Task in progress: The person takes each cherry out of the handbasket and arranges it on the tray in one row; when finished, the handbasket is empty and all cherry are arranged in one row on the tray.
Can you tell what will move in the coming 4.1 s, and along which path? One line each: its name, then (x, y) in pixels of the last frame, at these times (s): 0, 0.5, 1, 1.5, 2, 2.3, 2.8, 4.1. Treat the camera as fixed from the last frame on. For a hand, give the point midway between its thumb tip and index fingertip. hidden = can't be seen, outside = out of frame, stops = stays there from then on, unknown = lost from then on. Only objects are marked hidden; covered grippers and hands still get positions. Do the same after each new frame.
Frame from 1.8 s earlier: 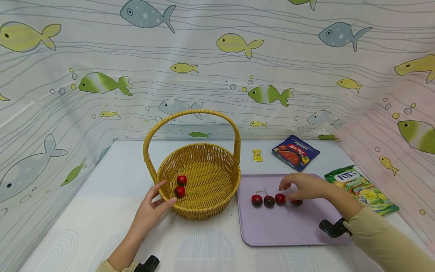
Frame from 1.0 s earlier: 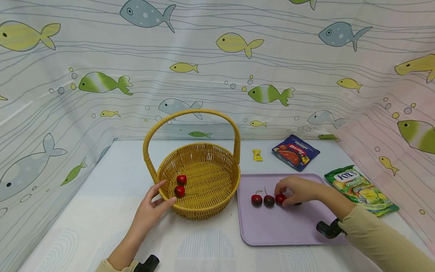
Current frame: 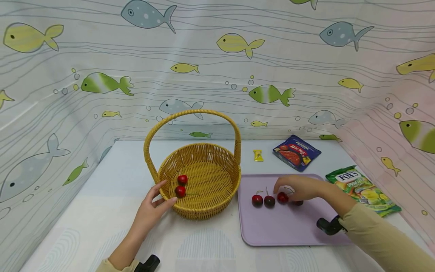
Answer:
right hand: (278, 199) (278, 200) (279, 204) (280, 192) (252, 177) (230, 177) (201, 175) (180, 182)

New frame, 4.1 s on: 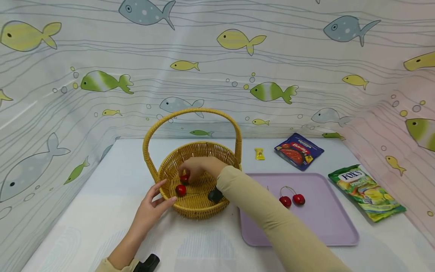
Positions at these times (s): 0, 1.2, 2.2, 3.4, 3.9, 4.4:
red cherry: (184, 178) (230, 178) (295, 193) (313, 200) stops
right hand: (180, 181) (226, 181) (291, 197) (310, 202) (314, 197) (287, 178)

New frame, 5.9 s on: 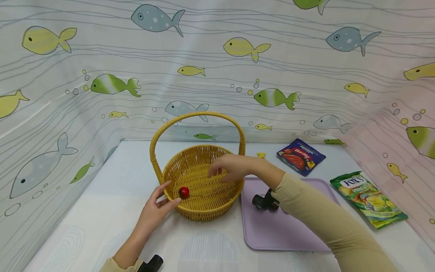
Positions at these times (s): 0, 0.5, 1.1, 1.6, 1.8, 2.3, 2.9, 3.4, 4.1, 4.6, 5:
red cherry: (184, 193) (184, 193) (184, 193) (188, 194) (188, 194) (193, 190) (199, 190) (200, 188) (203, 187) (204, 176) (240, 178)
right hand: (210, 181) (192, 185) (182, 190) (186, 191) (185, 191) (189, 192) (197, 192) (196, 189) (200, 190) (201, 180) (236, 183)

